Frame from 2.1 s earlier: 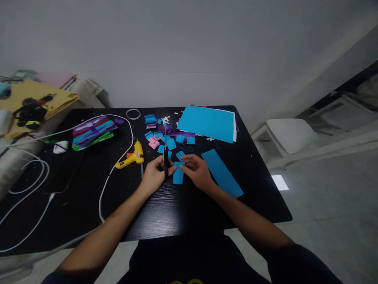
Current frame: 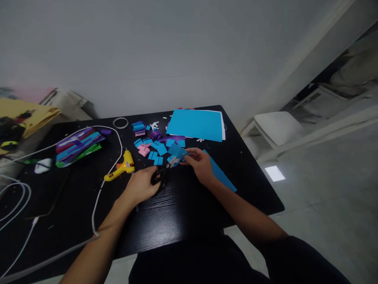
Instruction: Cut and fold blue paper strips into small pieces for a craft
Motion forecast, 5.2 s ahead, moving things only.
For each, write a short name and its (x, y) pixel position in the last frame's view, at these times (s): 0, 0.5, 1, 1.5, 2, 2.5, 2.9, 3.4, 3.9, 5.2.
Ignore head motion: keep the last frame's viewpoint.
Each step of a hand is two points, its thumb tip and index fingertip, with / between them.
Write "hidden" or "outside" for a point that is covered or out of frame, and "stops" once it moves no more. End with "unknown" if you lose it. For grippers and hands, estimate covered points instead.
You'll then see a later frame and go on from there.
black-handled scissors: (167, 166) (166, 167) (161, 158) (165, 161) stops
small blue paper strip: (178, 152) (178, 152) (181, 157) (174, 165) (171, 169) (170, 169) (171, 170) (170, 172) (170, 177) (170, 176)
left hand: (163, 178)/(156, 181) (162, 177)/(155, 182) (162, 171)/(152, 180) (158, 171)/(154, 168) (163, 171)/(163, 169) (168, 173)/(166, 177) (169, 172)/(167, 177) (171, 175)/(168, 178) (172, 178)/(169, 181) (170, 179)/(168, 180)
right hand: (182, 155)/(183, 152) (182, 155)/(184, 152) (181, 157)/(182, 154) (174, 167)/(176, 163) (171, 172)/(175, 169) (170, 172)/(174, 172) (171, 172)/(175, 173) (171, 175)/(174, 176) (173, 179)/(175, 180) (172, 179)/(176, 180)

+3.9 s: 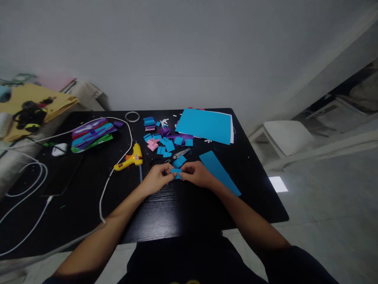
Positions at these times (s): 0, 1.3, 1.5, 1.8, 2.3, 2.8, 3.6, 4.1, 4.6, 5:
small blue paper strip: (176, 173) (177, 172) (177, 172) (177, 168) (178, 169) (178, 165) (177, 166) (176, 167) (177, 169) (176, 170)
right hand: (179, 175)/(181, 177) (178, 176)/(181, 177) (178, 174)/(182, 176) (178, 171)/(180, 174) (177, 167)/(179, 170) (177, 169)/(179, 168) (178, 170)/(180, 160) (177, 170)/(180, 162) (177, 171)/(179, 165) (178, 167)/(177, 165)

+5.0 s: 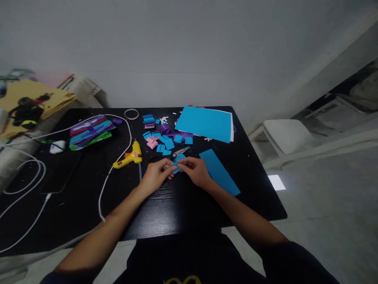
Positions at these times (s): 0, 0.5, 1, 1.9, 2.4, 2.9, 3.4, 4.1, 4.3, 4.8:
yellow hot glue gun: (133, 156) (133, 156) (133, 156) (133, 156) (133, 156) (133, 156) (133, 156) (135, 153) (136, 151) (148, 149)
small blue paper strip: (176, 168) (174, 167) (175, 166) (175, 166) (175, 164) (176, 164) (180, 163) (181, 159) stops
left hand: (178, 168)/(175, 168) (178, 170)/(176, 173) (179, 170)/(175, 174) (180, 169)/(177, 176) (176, 166)/(171, 173) (175, 167)/(171, 174) (167, 160)/(168, 161) (131, 160)/(128, 153) (133, 157)/(130, 150) (151, 152)/(150, 150)
right hand: (177, 165)/(177, 163) (178, 167)/(174, 166) (178, 165)/(176, 163) (179, 165)/(177, 162) (177, 166)/(178, 159) (178, 166)/(178, 162) (182, 160)/(180, 156) (182, 161)/(184, 156) stops

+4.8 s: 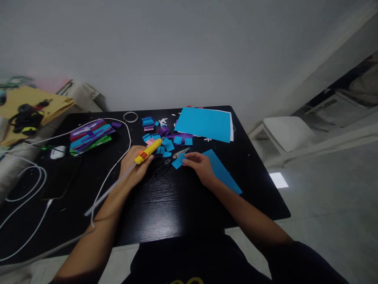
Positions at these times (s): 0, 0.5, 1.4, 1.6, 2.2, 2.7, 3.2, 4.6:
yellow hot glue gun: (147, 151) (151, 158) (153, 160) (154, 162) (155, 163) (153, 161) (144, 151) (130, 163)
small blue paper strip: (181, 159) (180, 159) (176, 163) (177, 159) (177, 159) (177, 160) (180, 161) (175, 164)
left hand: (151, 155)/(150, 153) (155, 162)/(154, 159) (157, 164)/(154, 167) (158, 166)/(154, 168) (159, 167)/(155, 169) (159, 165)/(155, 166) (147, 154)/(145, 152) (172, 165)/(171, 166)
right hand: (182, 160)/(184, 157) (180, 162)/(184, 158) (176, 166)/(179, 161) (178, 164)/(180, 160) (178, 162)/(181, 158) (178, 162)/(181, 159) (180, 162)/(185, 158) (174, 171)/(178, 163)

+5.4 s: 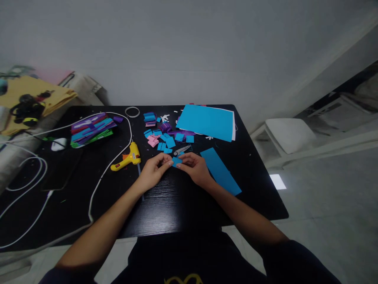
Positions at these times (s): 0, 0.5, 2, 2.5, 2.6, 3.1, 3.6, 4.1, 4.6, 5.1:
left hand: (175, 161)/(172, 163) (176, 163)/(174, 165) (176, 165)/(171, 169) (177, 167)/(173, 171) (177, 168)/(172, 173) (177, 167)/(172, 173) (178, 169)/(174, 174) (176, 165)/(173, 169) (136, 154)/(134, 146) (130, 160)/(129, 153)
right hand: (176, 166)/(179, 159) (177, 165)/(176, 159) (176, 166)/(177, 161) (177, 165)/(180, 158) (177, 165)/(180, 159) (177, 165)/(179, 161) (177, 163)/(178, 162) (179, 162)/(183, 160) (184, 157)/(183, 157) (186, 157)/(184, 156)

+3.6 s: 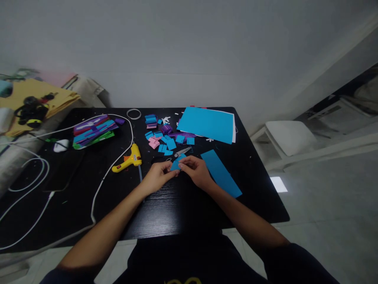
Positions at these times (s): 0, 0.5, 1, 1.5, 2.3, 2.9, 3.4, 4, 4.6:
yellow hot glue gun: (132, 159) (132, 159) (136, 154) (135, 155) (146, 150) (155, 157) (155, 157) (156, 159) (141, 145)
small blue paper strip: (175, 166) (179, 164) (183, 159) (184, 159) (182, 159) (178, 161) (178, 160) (179, 158) (180, 158)
left hand: (179, 171)/(175, 176) (177, 167)/(173, 171) (137, 155)/(135, 148) (131, 161)/(131, 154) (150, 154)/(149, 150) (157, 161)/(152, 163) (158, 162)/(152, 164) (159, 164)/(152, 168) (145, 151)/(142, 148)
right hand: (178, 165)/(179, 164) (180, 163)/(184, 162) (185, 159)/(183, 159) (187, 158)/(185, 158) (180, 162)/(186, 161) (177, 165)/(181, 160) (178, 164)/(182, 160) (179, 163)/(183, 159) (182, 159)/(184, 158)

